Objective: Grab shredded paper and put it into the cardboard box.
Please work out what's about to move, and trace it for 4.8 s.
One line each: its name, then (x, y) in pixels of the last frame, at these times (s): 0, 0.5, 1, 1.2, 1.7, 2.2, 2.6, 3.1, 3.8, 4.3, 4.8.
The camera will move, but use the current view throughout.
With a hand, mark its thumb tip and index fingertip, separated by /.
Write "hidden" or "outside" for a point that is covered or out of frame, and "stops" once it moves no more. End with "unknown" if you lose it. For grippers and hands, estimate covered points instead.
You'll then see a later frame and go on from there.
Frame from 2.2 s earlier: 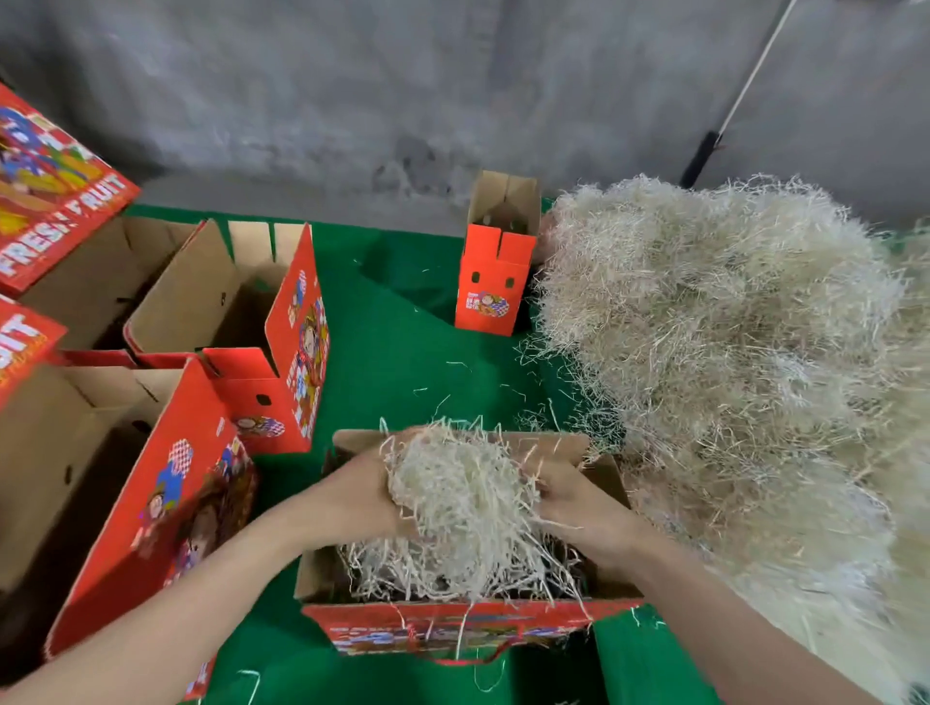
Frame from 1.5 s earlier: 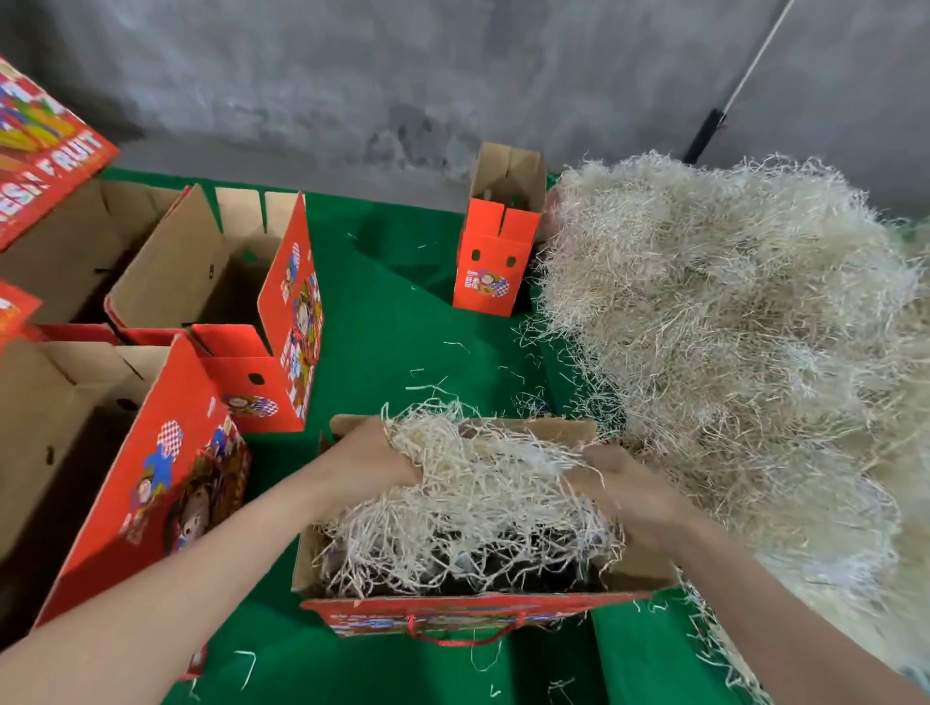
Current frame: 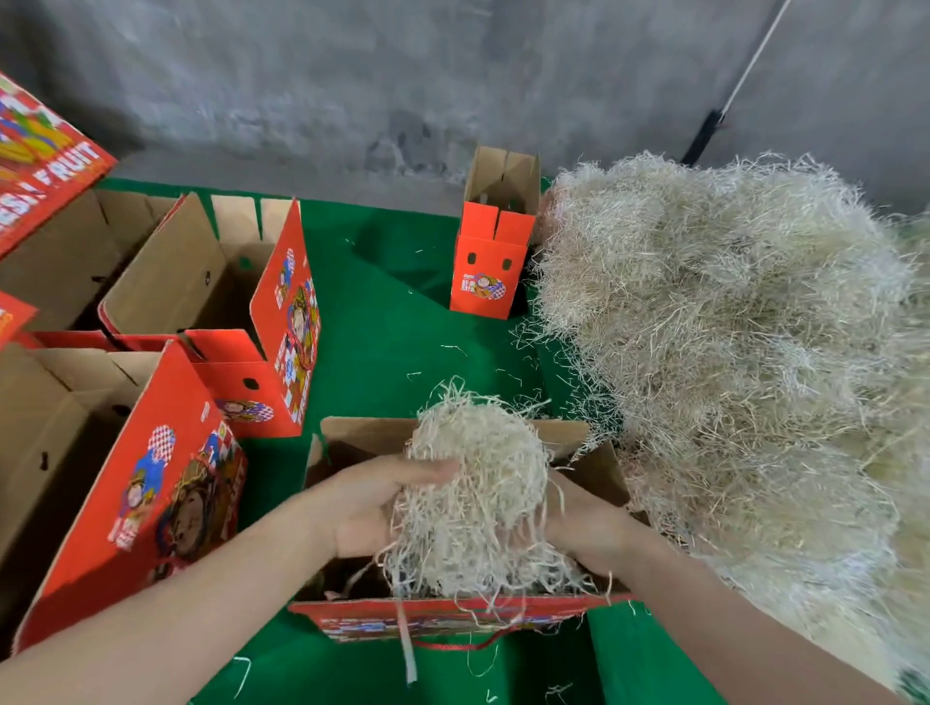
bunch of shredded paper: (475, 499) (477, 504) (473, 507) (469, 509) (492, 512) (481, 508) (466, 512) (465, 524) (455, 553) (449, 576) (440, 568)
left hand: (470, 476)/(459, 470) (426, 494)/(408, 445) (416, 491)/(434, 472) (411, 495)/(414, 471) (486, 497)/(460, 478) (467, 499)/(448, 488) (397, 489)/(397, 449) (401, 490)/(398, 468) (387, 522)/(392, 533) (400, 581)/(416, 575) (393, 561)/(393, 556)
right hand: (485, 548)/(475, 464) (541, 510)/(550, 466) (546, 489)/(534, 470) (541, 506)/(553, 481) (507, 494)/(495, 465) (483, 522)/(483, 474) (524, 501)/(526, 472) (515, 508)/(515, 494) (493, 526)/(510, 532) (469, 558)/(434, 545) (462, 569)/(443, 565)

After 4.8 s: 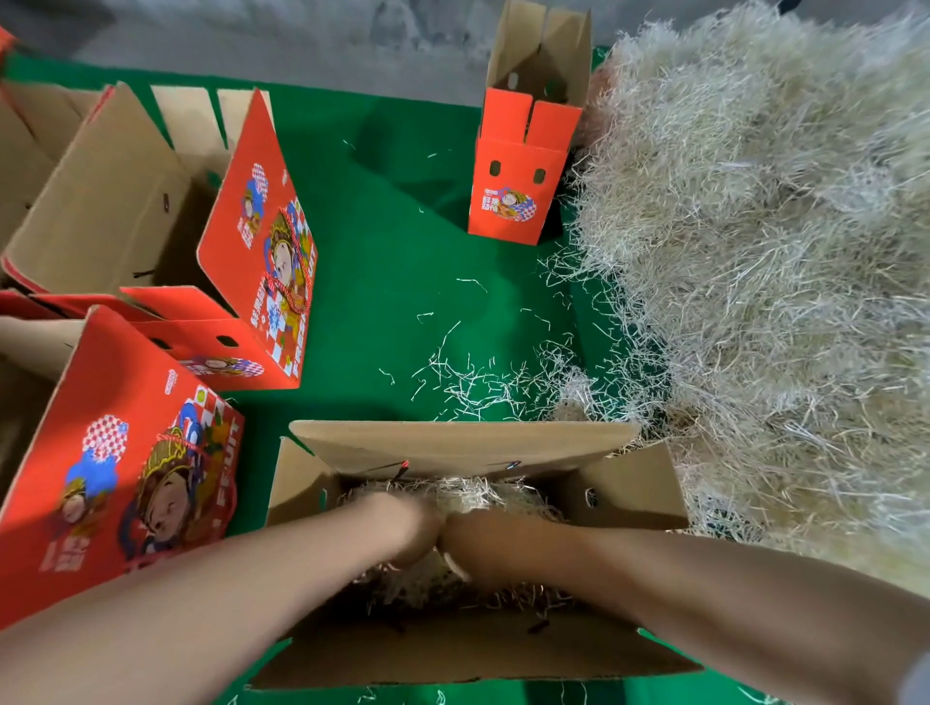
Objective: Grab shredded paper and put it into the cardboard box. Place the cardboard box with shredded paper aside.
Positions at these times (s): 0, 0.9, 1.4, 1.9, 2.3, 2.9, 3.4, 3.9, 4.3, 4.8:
bunch of shredded paper: (450, 552) (437, 544) (455, 549) (443, 558) (445, 565) (449, 565) (450, 548) (453, 551) (450, 562) (443, 468)
red cardboard fruit box: (469, 555) (469, 555) (469, 555) (469, 555) (469, 555) (469, 555) (469, 555) (469, 555) (471, 558) (436, 441)
left hand: (398, 546)/(399, 535) (361, 569)/(372, 536) (418, 577)/(452, 548) (435, 522)/(436, 533) (347, 574)/(366, 545) (367, 550)/(366, 544) (388, 585)/(421, 571) (372, 532)/(401, 524) (423, 499)/(423, 464) (355, 420)/(362, 421)
right hand: (474, 557)/(454, 546) (504, 564)/(474, 558) (520, 550)/(497, 534) (493, 543)/(454, 527) (421, 529)/(382, 511) (441, 522)/(394, 534) (504, 551)/(489, 544) (522, 543)/(510, 530) (544, 449)/(525, 418) (558, 372)/(575, 385)

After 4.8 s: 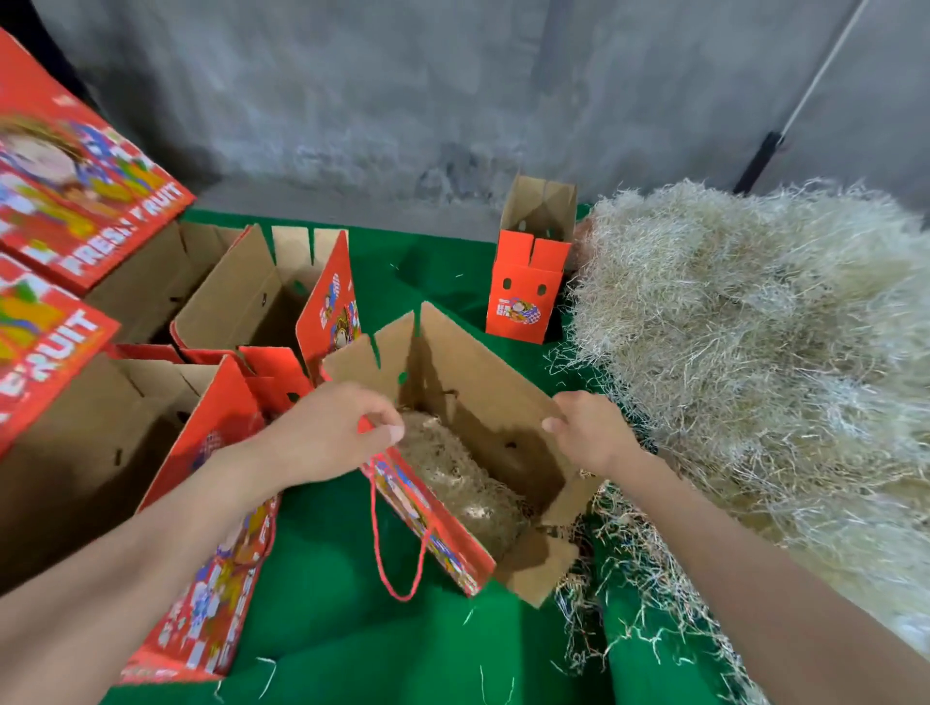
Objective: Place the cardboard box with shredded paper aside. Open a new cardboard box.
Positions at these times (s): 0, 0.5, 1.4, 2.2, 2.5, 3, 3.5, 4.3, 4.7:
bunch of shredded paper: (458, 483) (438, 403) (422, 249) (434, 221) hidden hidden hidden hidden hidden
red cardboard fruit box: (453, 458) (449, 399) (427, 271) (461, 254) stops
red cardboard fruit box: (273, 320) (273, 320) (264, 286) (267, 302) (370, 345) (417, 493) (495, 591) outside outside
bunch of shredded paper: hidden hidden hidden hidden hidden hidden hidden (808, 478) (854, 396)
left hand: (400, 427)/(404, 430) (412, 420)/(423, 397) (333, 292)/(343, 293) (326, 305)/(324, 304) (363, 391)/(376, 385) (402, 403)/(396, 366) (500, 469)/(493, 460) (814, 498)/(810, 441) (878, 466)/(823, 407)
right hand: (548, 416)/(561, 426) (458, 466)/(472, 415) (432, 271)/(441, 276) (409, 281)/(410, 279) (506, 293)/(518, 283) (558, 431)/(560, 438) (638, 566)/(663, 588) (838, 595)/(782, 493) (903, 413)/(901, 382)

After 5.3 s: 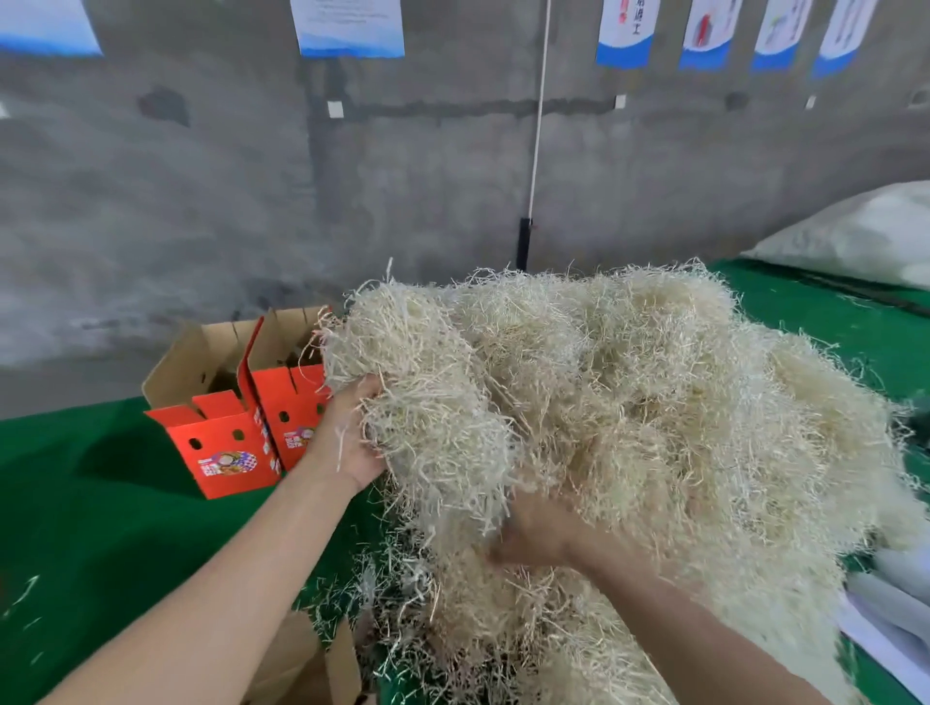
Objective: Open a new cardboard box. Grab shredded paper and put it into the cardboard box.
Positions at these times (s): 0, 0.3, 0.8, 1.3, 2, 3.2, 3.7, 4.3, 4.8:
bunch of shredded paper: (424, 400) (394, 377) (452, 337) (435, 381) (464, 340) (211, 417) outside outside outside
left hand: (387, 381)/(397, 387) (359, 351)/(375, 352) (421, 343)/(421, 333) (453, 356)/(447, 351) (478, 379)/(480, 364) (200, 506)/(198, 434) outside outside outside
right hand: (493, 556)/(502, 546) (507, 491)/(501, 416) (549, 327)/(545, 318) (527, 430)/(526, 423) (484, 447)/(470, 445) (267, 479)/(305, 383) outside outside outside/(296, 628)

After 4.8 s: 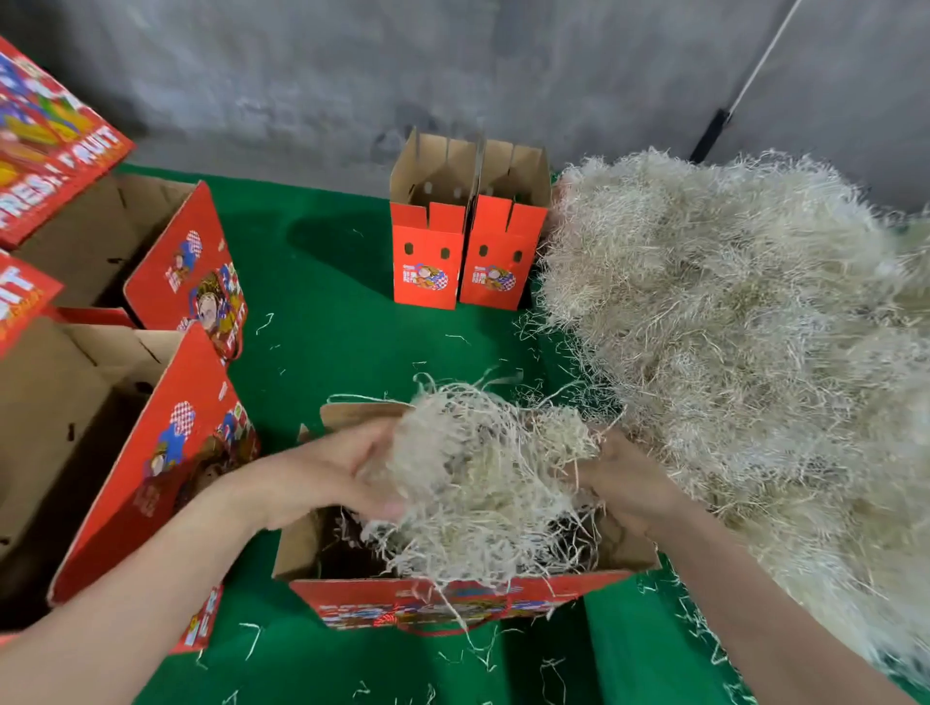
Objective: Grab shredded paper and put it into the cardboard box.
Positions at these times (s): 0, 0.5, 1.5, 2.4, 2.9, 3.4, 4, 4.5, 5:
bunch of shredded paper: (480, 487) (470, 484) (473, 475) (461, 482) (473, 481) (459, 487) (474, 486) (477, 492) (457, 506)
left hand: (412, 525)/(428, 439) (424, 490)/(434, 454) (415, 489)/(399, 443) (414, 504)/(375, 425) (444, 462)/(434, 442) (443, 480)/(420, 451) (429, 505)/(446, 480) (345, 465)/(356, 438) (441, 502)/(447, 470)
right hand: (546, 477)/(568, 426) (544, 506)/(539, 448) (566, 451)/(583, 402) (599, 490)/(578, 424) (559, 477)/(552, 455) (534, 443)/(552, 422) (483, 469)/(480, 457) (574, 461)/(595, 466) (451, 480)/(449, 479)

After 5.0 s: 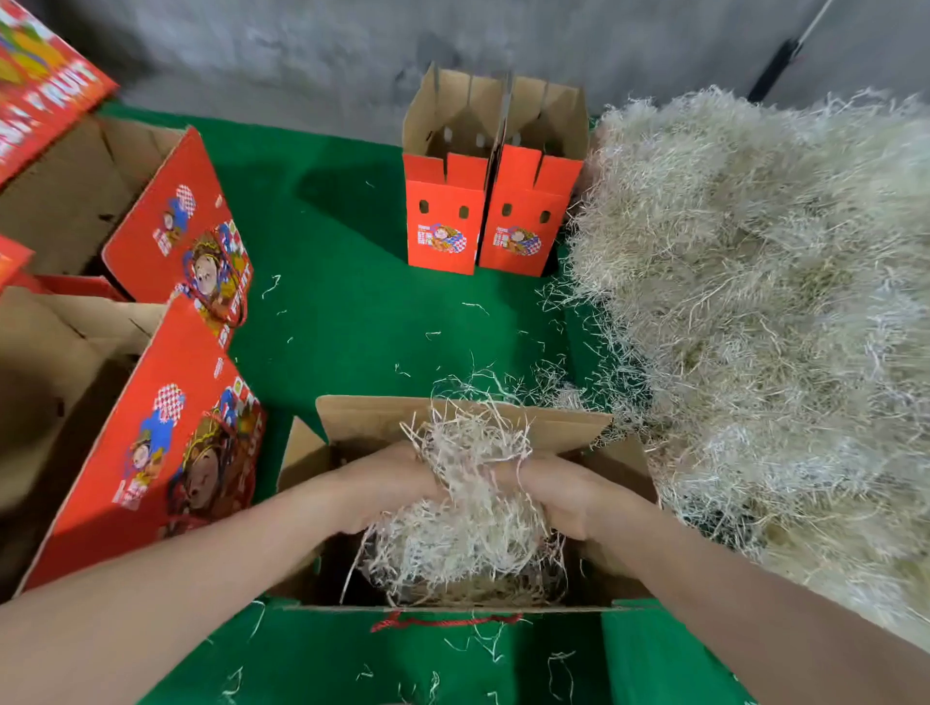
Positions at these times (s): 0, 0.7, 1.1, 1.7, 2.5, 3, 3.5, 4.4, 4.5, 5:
bunch of shredded paper: (465, 509) (461, 529) (456, 542) (461, 543) (445, 543) (436, 546) (452, 547) (430, 543) stops
left hand: (448, 503)/(456, 465) (404, 518)/(376, 520) (391, 516)/(390, 527) (419, 554)/(438, 556) (372, 550)/(380, 530) (361, 568)/(381, 540) (413, 552)/(416, 544) (368, 564)/(369, 556) (367, 567)/(371, 562) (342, 552)/(377, 513)
right hand: (459, 484)/(458, 478) (503, 494)/(515, 499) (486, 537)/(502, 532) (538, 542)/(465, 529) (530, 554)/(516, 546) (526, 574)/(508, 562) (484, 519)/(475, 519) (475, 546)/(450, 541) (457, 561)/(416, 558) (500, 543)/(463, 517)

